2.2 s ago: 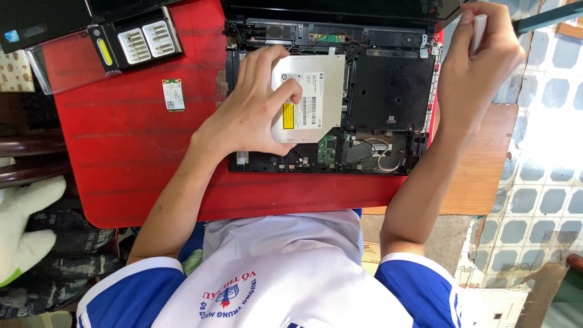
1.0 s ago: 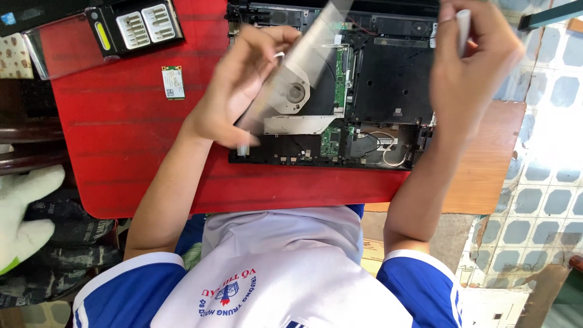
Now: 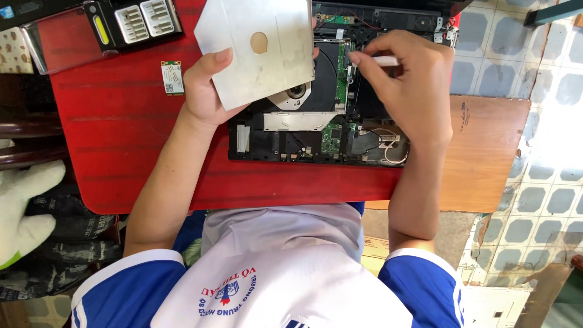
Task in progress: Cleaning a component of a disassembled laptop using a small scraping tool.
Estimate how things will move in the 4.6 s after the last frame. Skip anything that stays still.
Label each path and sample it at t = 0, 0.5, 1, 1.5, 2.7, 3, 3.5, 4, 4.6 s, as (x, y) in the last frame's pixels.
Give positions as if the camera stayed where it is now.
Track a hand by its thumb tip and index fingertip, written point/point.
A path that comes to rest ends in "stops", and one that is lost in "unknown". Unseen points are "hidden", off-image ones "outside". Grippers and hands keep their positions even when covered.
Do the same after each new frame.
silver metal optical drive cover: (260, 47) (272, 51) (273, 50) (273, 51) (286, 64) stops
white-handled precision screwdriver: (375, 61) (353, 60) (363, 60) (376, 61) (303, 71) (309, 69) (298, 71) (293, 82) (303, 85)
left hand: (232, 57)/(285, 11) (252, 63)/(286, 36) (254, 60)/(290, 44) (252, 61)/(281, 49) (279, 81)/(292, 63) (273, 85)/(292, 63) (275, 84)/(295, 66) (282, 84)/(292, 64) (280, 85)/(293, 66)
right hand: (351, 51)/(364, 57) (341, 53)/(354, 60) (342, 52)/(350, 49) (354, 44)/(359, 43) (306, 73)/(302, 62) (309, 69)/(313, 59) (303, 75)/(304, 66) (298, 83)/(291, 78) (300, 84)/(292, 77)

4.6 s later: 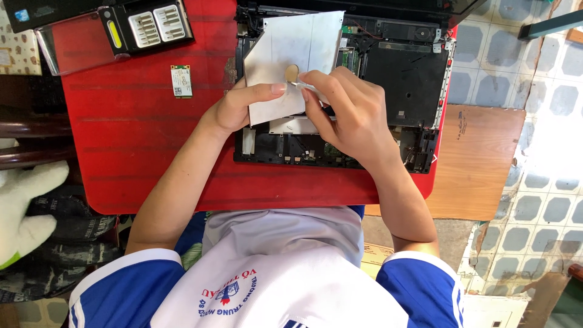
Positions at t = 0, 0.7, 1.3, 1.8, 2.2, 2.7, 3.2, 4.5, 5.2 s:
white-handled precision screwdriver: (309, 88) (309, 87) (309, 87) (311, 87) (314, 83) (314, 83) (315, 81) (315, 80) (319, 77)
right hand: (306, 88)/(299, 81) (306, 87)/(299, 79) (307, 85)/(301, 74) (307, 86)/(308, 75) (309, 81)/(310, 71) (311, 82)/(310, 70) (312, 80)/(310, 69) (312, 79)/(310, 68) (316, 76)/(315, 64)

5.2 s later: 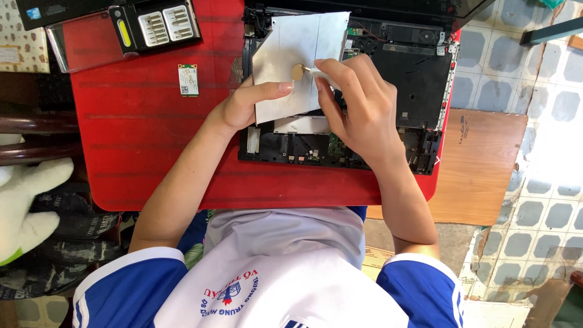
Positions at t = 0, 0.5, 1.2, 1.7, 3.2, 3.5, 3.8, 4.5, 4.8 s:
silver metal optical drive cover: (298, 68) (297, 69) (298, 68) (298, 69) (298, 68) (297, 61) (281, 40) (286, 40) (287, 44)
white-handled precision screwdriver: (325, 77) (323, 75) (303, 79) (318, 76) (313, 79) (324, 76) (352, 76) (377, 33) (387, 50)
left hand: (289, 87)/(307, 69) (289, 87)/(306, 68) (289, 86)/(305, 68) (290, 87)/(305, 73) (294, 85)/(304, 65) (289, 75)/(300, 54) (270, 42)/(267, 28) (279, 46)/(262, 4) (284, 52)/(242, 1)
right hand: (322, 76)/(321, 64) (324, 74)/(322, 67) (312, 83)/(309, 77) (322, 76)/(320, 69) (319, 81)/(309, 73) (324, 75)/(322, 69) (347, 69)/(346, 66) (384, 44)/(372, 31) (381, 45)/(376, 37)

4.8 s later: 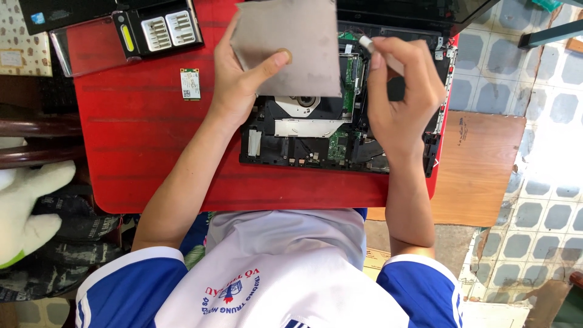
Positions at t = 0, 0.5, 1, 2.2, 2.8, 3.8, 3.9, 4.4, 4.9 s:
silver metal optical drive cover: (288, 50) (281, 43) (301, 45) (325, 57) (332, 68) (330, 71) stops
white-handled precision screwdriver: (386, 57) (401, 52) (393, 56) (399, 37) (393, 37) (398, 40) (395, 40) (399, 42) (400, 46)
left hand: (285, 58)/(244, 8) (277, 50)/(233, 1) (289, 64)/(270, 10) (294, 88)/(292, 11) (296, 96)/(299, 13) (289, 96)/(305, 49) (289, 94)/(304, 45) (289, 98)/(304, 48) (291, 100)/(306, 50)
right hand: (380, 52)/(375, 45) (394, 44)/(392, 38) (388, 52)/(386, 43) (401, 45)/(393, 30) (396, 49)/(385, 32) (401, 46)/(392, 34) stops

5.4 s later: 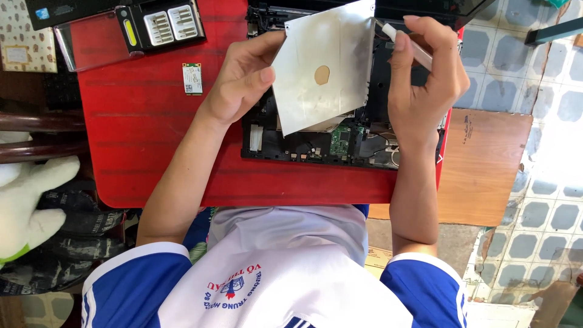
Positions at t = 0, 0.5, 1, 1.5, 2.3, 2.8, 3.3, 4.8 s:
left hand: (273, 72)/(292, 35) (276, 76)/(300, 41) (276, 78)/(302, 39) (282, 90)/(304, 53) (278, 80)/(302, 46) (277, 81)/(300, 44) (277, 81)/(302, 44) (275, 69)/(295, 35)

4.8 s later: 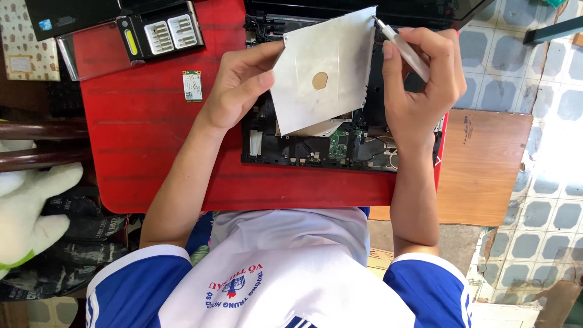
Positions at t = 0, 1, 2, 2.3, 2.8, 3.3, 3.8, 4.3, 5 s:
silver metal optical drive cover: (321, 77) (334, 96) (332, 100) (320, 89) (321, 90) (319, 88) (318, 88) stops
white-handled precision screwdriver: (404, 50) (391, 59) (385, 58) (384, 58) (384, 59) (382, 59) stops
left hand: (272, 76)/(291, 43) (289, 102)/(311, 57) (290, 90)/(313, 49) (285, 62)/(304, 44) (284, 58)/(304, 42) (283, 56)/(301, 44) (283, 57)/(299, 49) (282, 55)/(299, 49) (280, 52)/(295, 57)
right hand: (390, 40)/(401, 39) (378, 46)/(378, 46) (372, 46)/(373, 46) (370, 47)/(370, 45) (370, 47)/(370, 45) (370, 47)/(369, 46) (367, 49)/(367, 46) stops

